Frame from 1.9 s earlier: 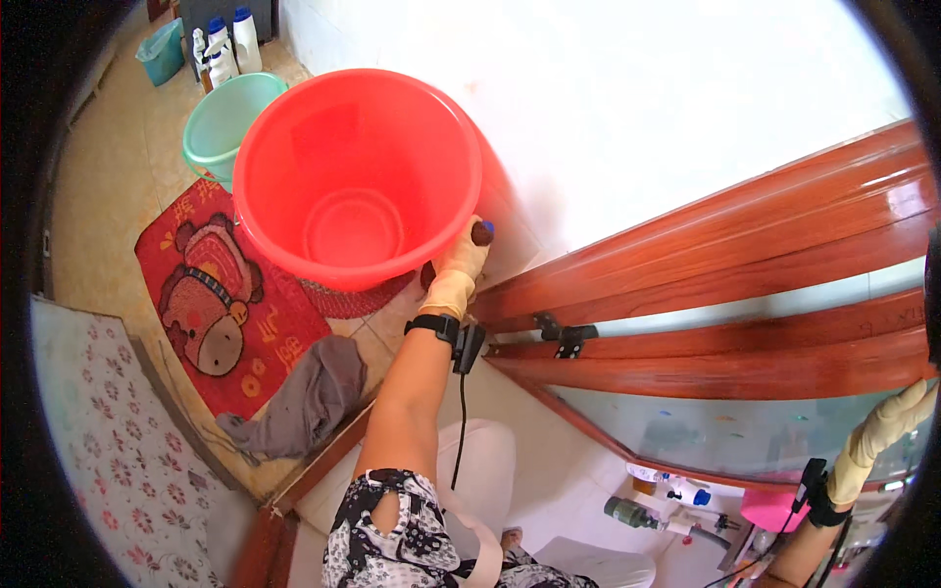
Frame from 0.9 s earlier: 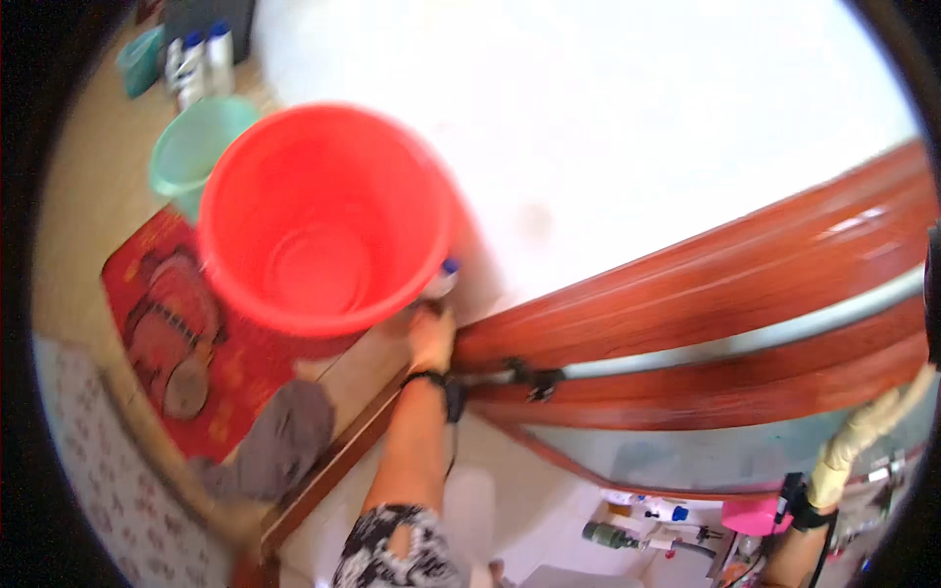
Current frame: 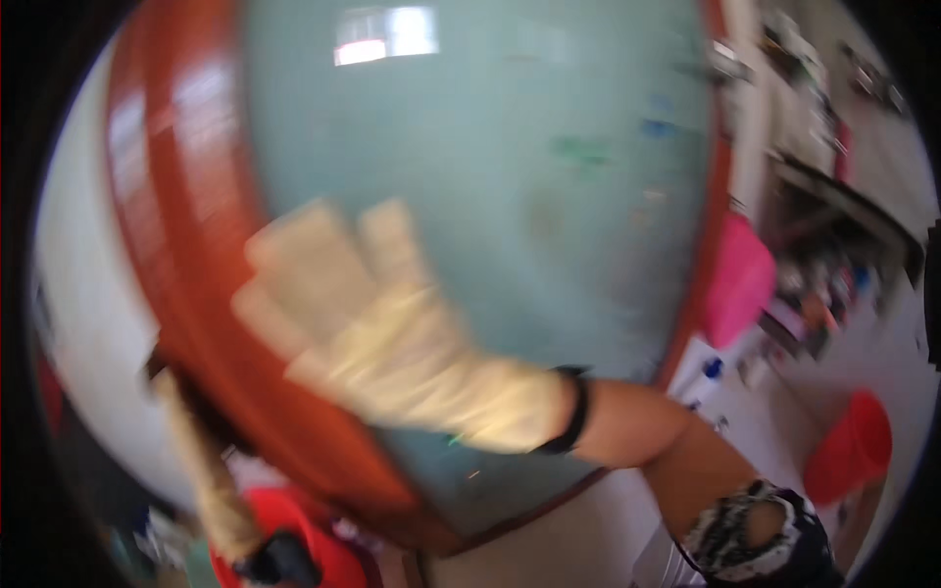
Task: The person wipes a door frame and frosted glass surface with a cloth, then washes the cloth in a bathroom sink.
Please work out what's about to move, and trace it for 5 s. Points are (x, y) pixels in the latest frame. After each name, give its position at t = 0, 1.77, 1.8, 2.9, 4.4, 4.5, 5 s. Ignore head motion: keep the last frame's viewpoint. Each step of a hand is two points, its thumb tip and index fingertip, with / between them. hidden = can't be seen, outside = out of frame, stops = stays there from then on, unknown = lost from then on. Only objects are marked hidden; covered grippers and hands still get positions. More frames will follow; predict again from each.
brown cleaning cloth: (159, 365) (822, 199) (830, 201) (861, 234) (910, 282) (926, 290) (863, 166)
left hand: (170, 375)/(185, 346) (825, 192)/(811, 196) (837, 197)/(820, 199) (868, 247)/(860, 224) (913, 294)/(903, 268) (927, 297)/(916, 276) (859, 148)/(848, 160)
right hand: (312, 347)/(285, 289) (866, 148)/(858, 136) (851, 134)/(845, 125) (820, 122)/(810, 109) (845, 160)/(840, 151) (836, 149)/(835, 138) (827, 127)/(816, 132)

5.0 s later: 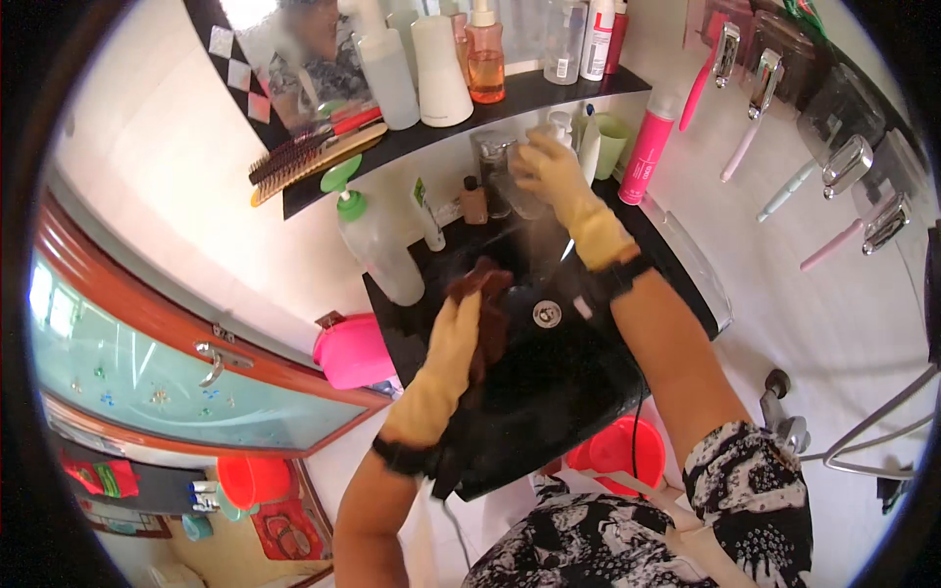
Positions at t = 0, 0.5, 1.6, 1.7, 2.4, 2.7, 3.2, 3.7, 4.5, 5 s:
brown cleaning cloth: (485, 301) (537, 272) (538, 276) (539, 275) (545, 237) (586, 232) (547, 250) (556, 264) (552, 257) (537, 270)
left hand: (474, 280)/(481, 265) (514, 239)/(526, 249) (512, 223)/(510, 226) (513, 222)/(511, 226) (528, 223)/(527, 229) (570, 242)/(565, 234) (557, 241)/(552, 237) (553, 244)/(552, 257) (561, 244)/(551, 246) (531, 236)/(522, 247)
right hand: (521, 146)/(525, 134) (555, 244)/(549, 252) (549, 247)/(552, 245) (551, 244)/(554, 242) (535, 259)/(522, 248) (573, 255)/(574, 211) (547, 272)/(542, 258) (555, 261)/(549, 254) (557, 230)/(549, 225) (532, 281)/(536, 244)

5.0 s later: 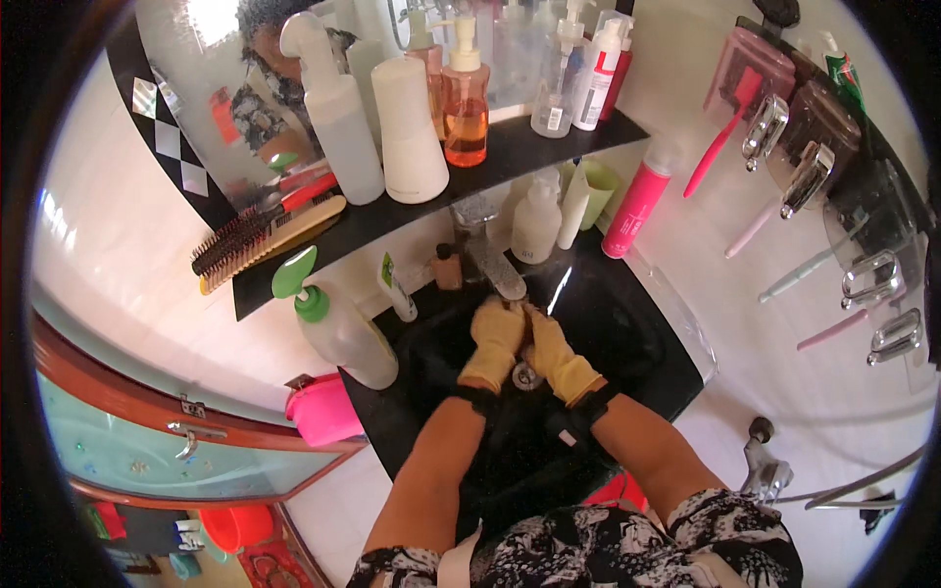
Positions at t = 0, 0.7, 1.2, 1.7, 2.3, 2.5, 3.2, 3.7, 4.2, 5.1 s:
brown cleaning cloth: (523, 326) (537, 320) (539, 312) (525, 324) (556, 319) (530, 314) (524, 325) (534, 317) (525, 329) (523, 337)
left hand: (518, 292)/(507, 302) (536, 301)/(526, 283) (552, 298)/(539, 299) (514, 287)/(505, 295) (570, 315)/(566, 308) (541, 296)/(531, 291) (517, 285)/(513, 290) (540, 311)/(531, 298) (516, 287)/(505, 293) (532, 306)/(517, 292)
right hand: (517, 338)/(522, 298) (551, 298)/(536, 287) (514, 315)/(518, 276) (515, 343)/(516, 312) (553, 295)/(552, 276) (513, 320)/(508, 293) (525, 309)/(520, 294) (546, 286)/(530, 290) (533, 319)/(524, 300) (502, 204)/(497, 193)

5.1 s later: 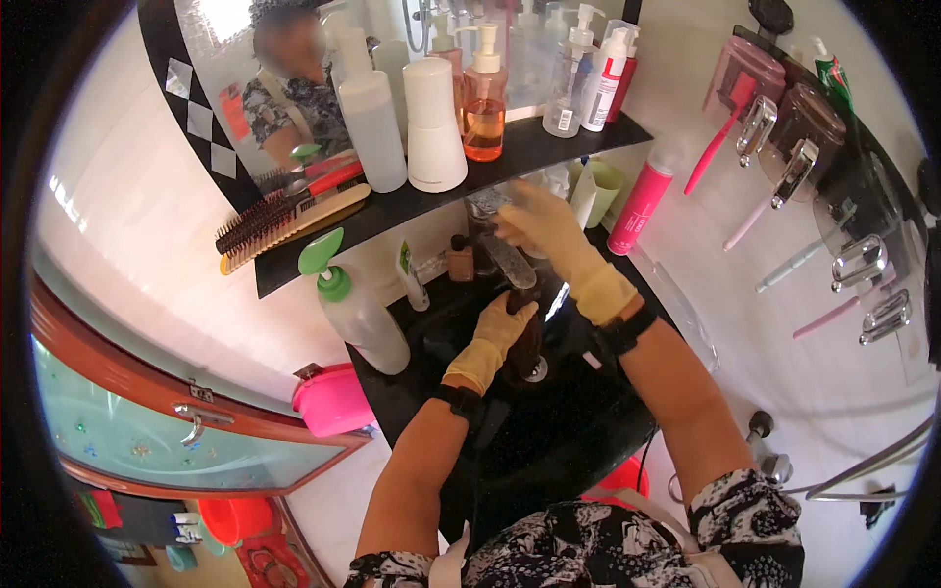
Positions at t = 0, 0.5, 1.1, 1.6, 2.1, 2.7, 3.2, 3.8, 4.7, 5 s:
brown cleaning cloth: (525, 332) (526, 333) (536, 329) (530, 325) (545, 330) (527, 314) (541, 313) (514, 320) (511, 317) (532, 315)
left hand: (534, 302)/(520, 289) (538, 308)/(526, 285) (543, 328)/(542, 316) (516, 294)/(520, 289) (558, 325)/(543, 313) (505, 296)/(507, 308) (523, 285)/(544, 303) (523, 312)/(516, 304) (496, 305)/(504, 309) (526, 303)/(535, 299)
right hand: (507, 202)/(502, 193) (526, 189)/(518, 184) (536, 319)/(531, 310) (532, 334)/(534, 311) (540, 299)/(525, 299) (543, 275)/(535, 280) (567, 255)/(552, 282) (523, 289)/(521, 282) (517, 267)/(502, 279) (531, 271)/(522, 267)

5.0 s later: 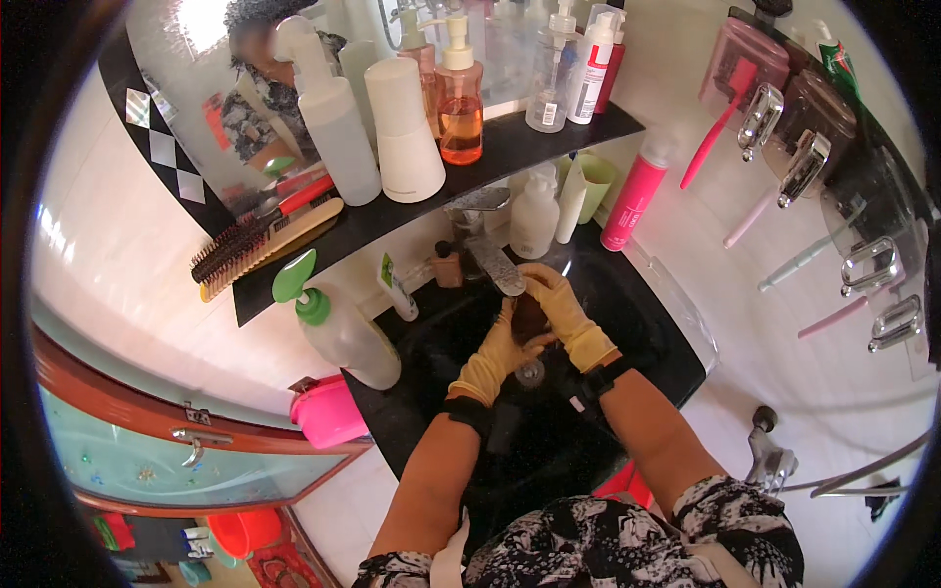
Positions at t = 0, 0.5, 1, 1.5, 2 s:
brown cleaning cloth: (528, 318) (520, 316) (518, 308) (523, 310) (509, 363)
chrome faucet handle: (479, 200) (479, 200) (479, 200) (479, 200) (491, 234)
left hand: (522, 305)/(531, 301) (524, 309)/(519, 294) (489, 295)/(497, 302) (509, 299)/(518, 300) (504, 335)/(496, 341)
right hand: (524, 274)/(515, 269) (525, 293)/(526, 283) (528, 267)/(519, 260) (530, 269)/(518, 270) (520, 249)/(495, 206)

